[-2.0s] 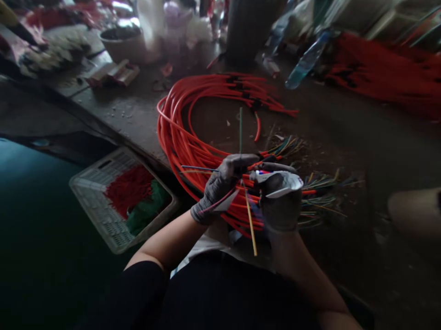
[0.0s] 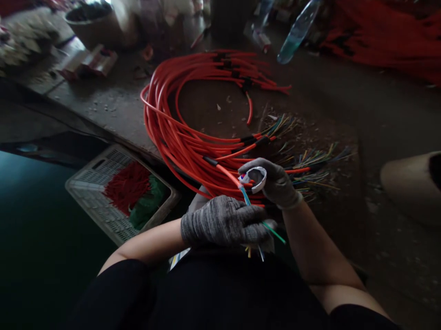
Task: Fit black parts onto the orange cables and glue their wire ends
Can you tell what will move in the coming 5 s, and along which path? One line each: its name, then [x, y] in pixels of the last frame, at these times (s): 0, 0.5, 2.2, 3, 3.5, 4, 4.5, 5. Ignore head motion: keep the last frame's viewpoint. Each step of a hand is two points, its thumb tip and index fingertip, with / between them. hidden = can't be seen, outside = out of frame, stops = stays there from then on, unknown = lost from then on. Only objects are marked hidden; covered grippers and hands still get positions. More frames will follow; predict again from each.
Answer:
white glue tube: [257, 178] [349, 150] [359, 175] [304, 187] [295, 166] [320, 189] [303, 193] [423, 168]
orange cable with colored wires: [229, 175] [239, 157] hidden hidden hidden hidden hidden hidden
orange cable with colored wires: hidden hidden [291, 149] [264, 186] [255, 167] [264, 182] [263, 186] [269, 165]
left hand: [256, 227]/[270, 220] [219, 160]/[222, 157] [325, 137]/[315, 136] [287, 200]/[295, 144] [288, 103]/[276, 116] [312, 239]/[315, 222] [318, 271]/[316, 248] [255, 170]/[251, 165]
right hand: [251, 178]/[245, 172] [337, 140]/[311, 135] [350, 171]/[311, 164] [294, 170]/[280, 168] [280, 151]/[279, 145] [301, 177]/[286, 174] [299, 192]/[287, 186] [416, 153]/[376, 148]

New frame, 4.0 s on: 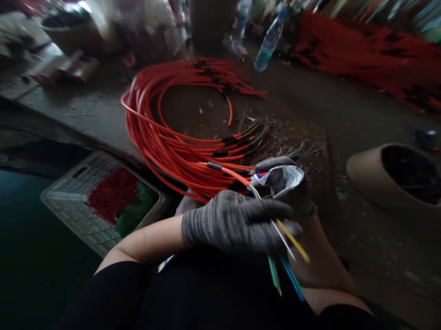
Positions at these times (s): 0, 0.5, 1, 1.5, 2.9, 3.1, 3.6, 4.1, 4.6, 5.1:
white glue tube: [283, 178] [272, 183] [358, 154] [353, 161] [285, 172] [274, 149] [239, 162] [244, 141] [260, 170] [255, 181]
orange cable with colored wires: [236, 175] [239, 179] [245, 160] [235, 143] hidden hidden hidden hidden hidden hidden
orange cable with colored wires: hidden hidden hidden hidden [244, 151] [219, 158] [203, 168] [211, 154] [220, 167] [226, 174]
left hand: [275, 222]/[279, 207] [284, 251]/[284, 232] [234, 166]/[232, 162] [242, 155]/[242, 145] [264, 150]/[249, 146] [213, 144]/[220, 153] [226, 186]/[207, 122] [220, 92]/[219, 112] [253, 223]/[266, 215] [264, 247]/[270, 237]
right hand: [266, 168]/[256, 166] [268, 182]/[260, 178] [353, 141]/[325, 139] [348, 154]/[330, 149] [273, 164]/[258, 164] [272, 139]/[257, 144] [228, 153]/[222, 151] [229, 134]/[225, 128] [242, 164]/[238, 163] [242, 183]/[237, 179]

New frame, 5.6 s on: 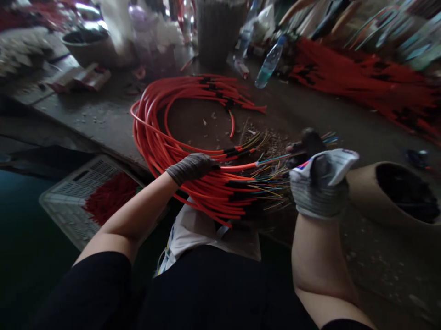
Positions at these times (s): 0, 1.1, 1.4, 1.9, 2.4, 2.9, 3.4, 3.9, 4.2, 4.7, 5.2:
white glue tube: [327, 163] [353, 163] [325, 183] [319, 193] [279, 191] [263, 188] [271, 166] [267, 176] [278, 198] [275, 201] [366, 173]
orange cable with colored wires: hidden [271, 169] [277, 169] [268, 173] [240, 183] [233, 180] [234, 170] [237, 179] [239, 188] [238, 188] [247, 169]
left hand: [213, 166]/[217, 166] [286, 168]/[283, 167] [280, 173]/[278, 170] [287, 167]/[277, 170] [244, 170]/[249, 153] [249, 183]/[261, 161] [251, 132]/[240, 134] [246, 171]/[248, 164] [289, 270]/[286, 240] [288, 269]/[280, 244] [213, 168]/[217, 164]
right hand: [319, 151]/[296, 148] [350, 148]/[310, 157] [312, 172]/[298, 174] [327, 180]/[300, 180] [260, 179]/[260, 174] [252, 179]/[249, 175] [263, 159]/[259, 155] [257, 165]/[250, 164] [267, 192]/[260, 192] [269, 195]/[258, 192] [341, 164]/[315, 159]

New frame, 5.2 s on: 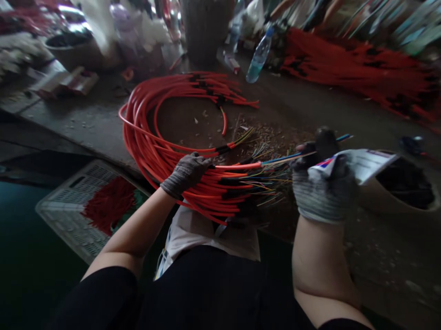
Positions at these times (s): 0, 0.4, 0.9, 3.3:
white glue tube: [351, 164] [360, 151] [345, 158] hidden
orange cable with colored wires: hidden hidden [243, 165] [201, 179]
right hand: [327, 156]/[302, 152] [344, 145]/[325, 131] [341, 152]/[321, 152] unknown

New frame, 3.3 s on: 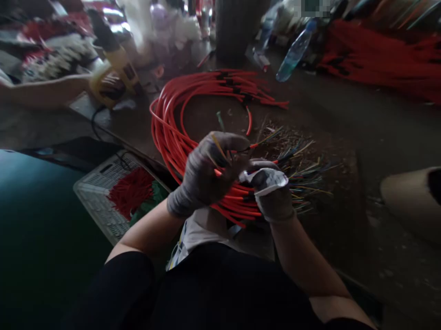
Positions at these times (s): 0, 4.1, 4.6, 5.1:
white glue tube: hidden [340, 161] [266, 182] [265, 170]
orange cable with colored wires: hidden [262, 167] [233, 174] [228, 172]
left hand: [244, 154]/[246, 141] [296, 121]/[294, 96] [202, 143]/[239, 141] [222, 164]/[252, 143]

